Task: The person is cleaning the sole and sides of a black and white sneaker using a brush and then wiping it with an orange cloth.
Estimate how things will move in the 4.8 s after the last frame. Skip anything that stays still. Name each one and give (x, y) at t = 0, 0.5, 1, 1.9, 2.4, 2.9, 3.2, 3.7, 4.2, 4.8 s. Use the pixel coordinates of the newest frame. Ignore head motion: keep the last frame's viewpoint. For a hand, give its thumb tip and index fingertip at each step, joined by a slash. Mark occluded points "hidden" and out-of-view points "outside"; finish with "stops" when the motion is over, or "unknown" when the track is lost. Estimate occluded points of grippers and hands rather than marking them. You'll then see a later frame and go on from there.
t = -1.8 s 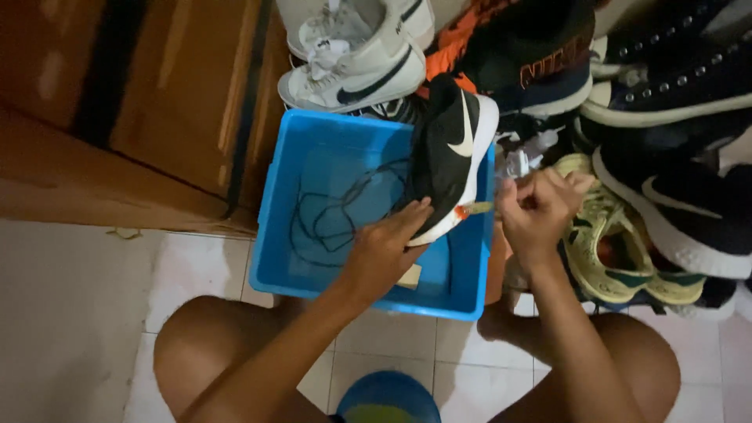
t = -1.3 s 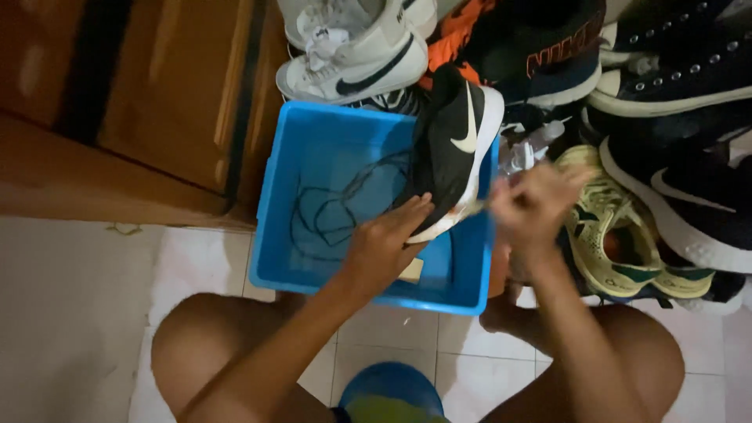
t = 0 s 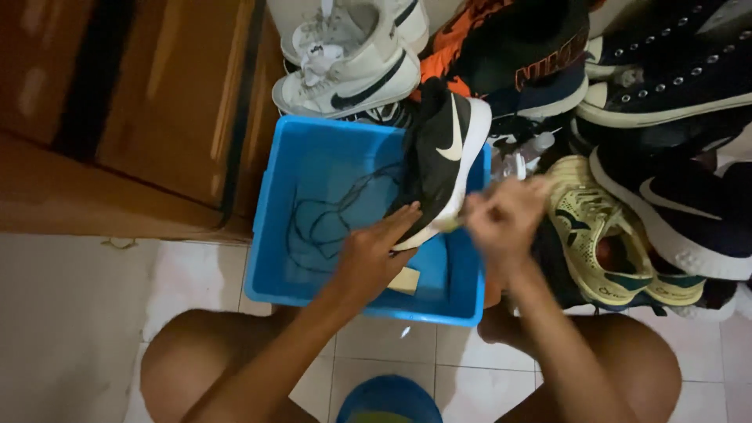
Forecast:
black and white sneaker without laces: (442, 162) (444, 162) (438, 159) (444, 163) (443, 159) (437, 163) (427, 157) (436, 152) (405, 147) (409, 144)
yellow toothbrush with red tip: (476, 215) (488, 198) (525, 183) (465, 199) (473, 196) (484, 202) (448, 252) (416, 241) (462, 248) (471, 216)
left hand: (416, 244)/(421, 207) (416, 246)/(423, 210) (413, 242)/(418, 207) (415, 246)/(431, 216) (418, 245)/(429, 209) (417, 245)/(428, 206) (404, 224)/(410, 187) (399, 222)/(404, 199) (405, 223)/(409, 209) (429, 222)/(426, 204)
right hand: (477, 197)/(491, 218) (498, 173)/(511, 198) (552, 161)/(510, 176) (455, 225)/(460, 210) (457, 207)/(461, 204) (496, 216)/(476, 216) (461, 271)/(458, 265) (432, 261)/(432, 258) (425, 269)/(444, 274) (422, 232)/(448, 218)

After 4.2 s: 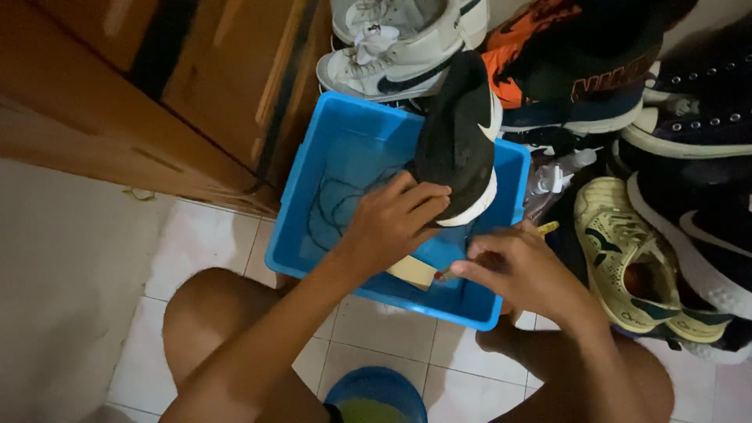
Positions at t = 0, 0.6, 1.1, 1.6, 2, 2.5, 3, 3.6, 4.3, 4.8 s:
black and white sneaker without laces: (458, 139) (463, 137) (469, 135) (476, 135) (478, 137) stops
yellow toothbrush with red tip: (499, 250) (520, 218) (558, 210) (573, 213) (549, 220) (581, 216) (580, 210) (595, 212) (571, 219) (557, 224)
left hand: (444, 216)/(452, 202) (468, 219)/(471, 200) (473, 215)/(477, 201) (482, 227)/(491, 198) (482, 225)/(496, 198) (479, 226)/(492, 194) (484, 221)/(496, 192) (487, 223)/(495, 195) (483, 218)/(495, 193) (492, 222)/(494, 194)
right hand: (457, 266)/(475, 274) (465, 227)/(494, 217) (490, 218)/(488, 215) (507, 222)/(509, 218) (479, 233)/(481, 234) (504, 221)/(506, 228) (512, 216)/(512, 216) (516, 216)/(513, 217) (477, 241)/(479, 240) (496, 234)/(498, 236)

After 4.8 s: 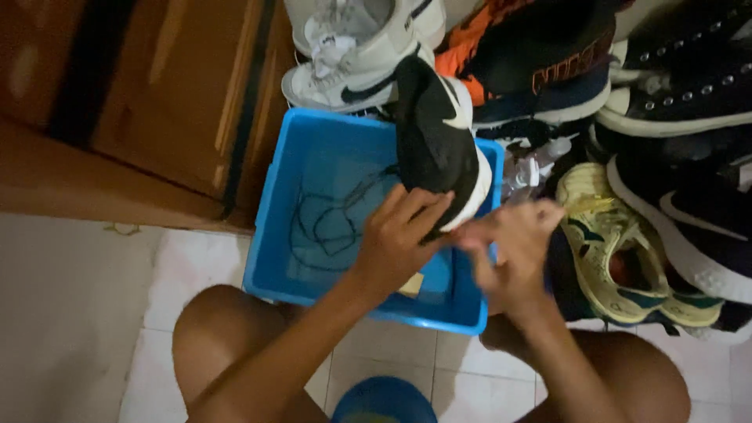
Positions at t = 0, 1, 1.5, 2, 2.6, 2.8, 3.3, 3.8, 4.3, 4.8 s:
black and white sneaker without laces: (439, 141) (441, 141) (442, 141) (442, 144) (434, 152) (433, 150) (434, 150) (426, 152) (419, 144) (430, 142)
yellow toothbrush with red tip: (523, 221) (562, 195) (545, 207) (534, 202) (534, 194) (520, 198) (527, 187) (530, 184) (499, 197) (499, 172)
left hand: (459, 224)/(456, 196) (456, 222)/(458, 194) (451, 223)/(456, 197) (450, 222)/(451, 193) (434, 230)/(434, 203) (433, 228)/(428, 204) (425, 231)/(423, 207) (418, 231)/(413, 208) (419, 219)/(418, 184) (426, 232)/(430, 195)
right hand: (462, 238)/(466, 238) (483, 204)/(486, 201) (465, 219)/(485, 228) (457, 227)/(454, 229) (470, 208)/(464, 213) (439, 227)/(441, 229) (450, 207)/(449, 208) (459, 192)/(460, 193) (434, 207)/(432, 211) (420, 223)/(423, 224)

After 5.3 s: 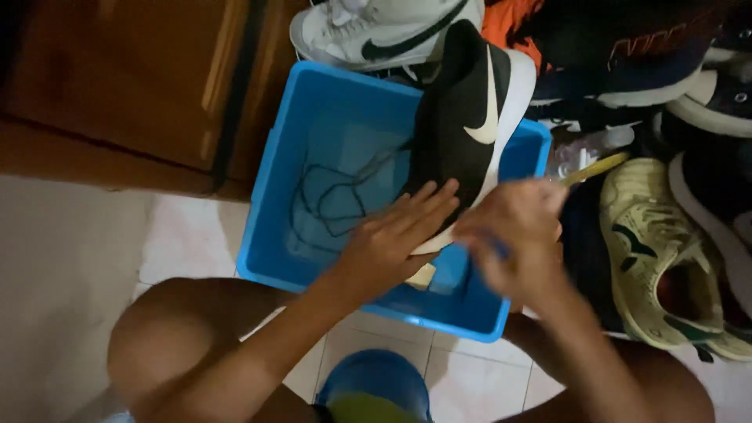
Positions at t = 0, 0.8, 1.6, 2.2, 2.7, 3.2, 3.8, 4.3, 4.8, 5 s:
yellow toothbrush with red tip: (552, 187) (584, 175) (574, 193) (590, 176) (582, 177) (592, 176) (559, 197) (573, 196) (589, 185) (551, 207)
right hand: (467, 232)/(455, 228) (485, 207)/(489, 206) (470, 237)/(459, 240) (477, 213)/(476, 215) (479, 204)/(481, 203) (481, 204)/(485, 202) (454, 238)/(455, 235) (466, 234)/(464, 235) (479, 215)/(482, 216) (473, 222)/(465, 226)

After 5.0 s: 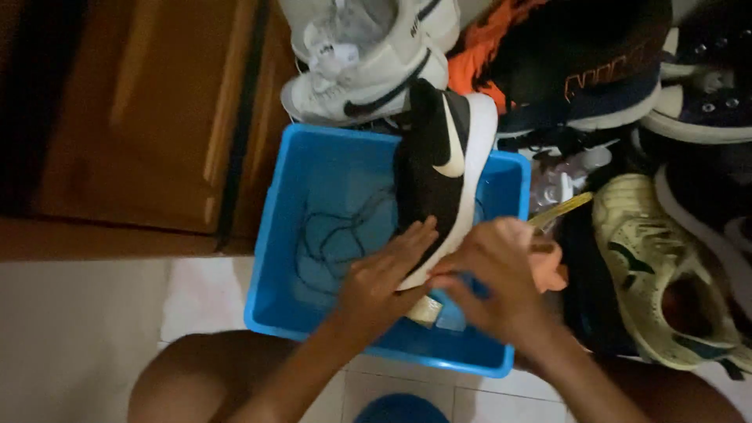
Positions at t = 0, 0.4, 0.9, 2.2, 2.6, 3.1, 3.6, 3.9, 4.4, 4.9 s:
black and white sneaker without laces: (443, 174) (443, 178) (432, 166) (416, 167) (420, 168) (416, 167) (419, 166) stops
yellow toothbrush with red tip: (524, 228) (603, 189) (574, 258) (470, 225) (500, 201) (471, 220) (508, 201) (502, 198) (506, 192) (474, 226)
left hand: (440, 264)/(442, 226) (433, 272)/(434, 231) (413, 261)/(408, 219) (385, 266)/(388, 224) (388, 264)/(392, 227) (388, 256)/(388, 221) (408, 247)/(403, 220) (402, 246)/(397, 220) stops
right hand: (454, 250)/(447, 255) (502, 207)/(508, 202) (477, 240)/(486, 254) (407, 247)/(395, 244) (441, 214)/(428, 214) (419, 231)/(409, 229) (452, 201)/(438, 202) (438, 206)/(431, 202) (445, 196)/(436, 196) (409, 244)/(405, 247)

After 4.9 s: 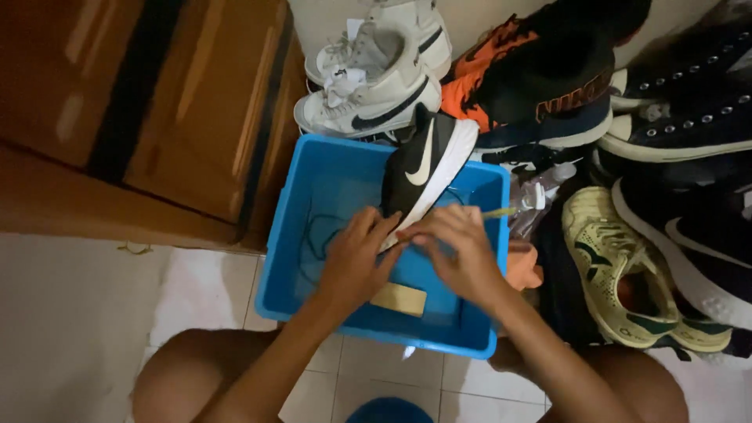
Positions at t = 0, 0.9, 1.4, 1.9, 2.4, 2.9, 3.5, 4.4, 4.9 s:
black and white sneaker without laces: (423, 170) (437, 177) (431, 176) (429, 172) (431, 171) (433, 176) (434, 175) (445, 171) (447, 169)
yellow toothbrush with red tip: (465, 221) (486, 278) (476, 222) (453, 252) (451, 241) (467, 250) (469, 257) (489, 244) (491, 217)
left hand: (404, 242)/(402, 218) (398, 243)/(409, 221) (401, 243)/(398, 228) (395, 238)/(393, 225) (402, 239)/(399, 225) (414, 240)/(403, 230) (418, 250)/(407, 223) (420, 247)/(415, 218) (413, 241)/(406, 210)
right hand: (411, 236)/(408, 238) (442, 281)/(441, 283) (479, 220)/(462, 212) (432, 254)/(419, 249) (428, 247)/(415, 240) (413, 262)/(404, 260) (409, 262)/(400, 265) (439, 257)/(428, 265) (446, 241)/(432, 238)

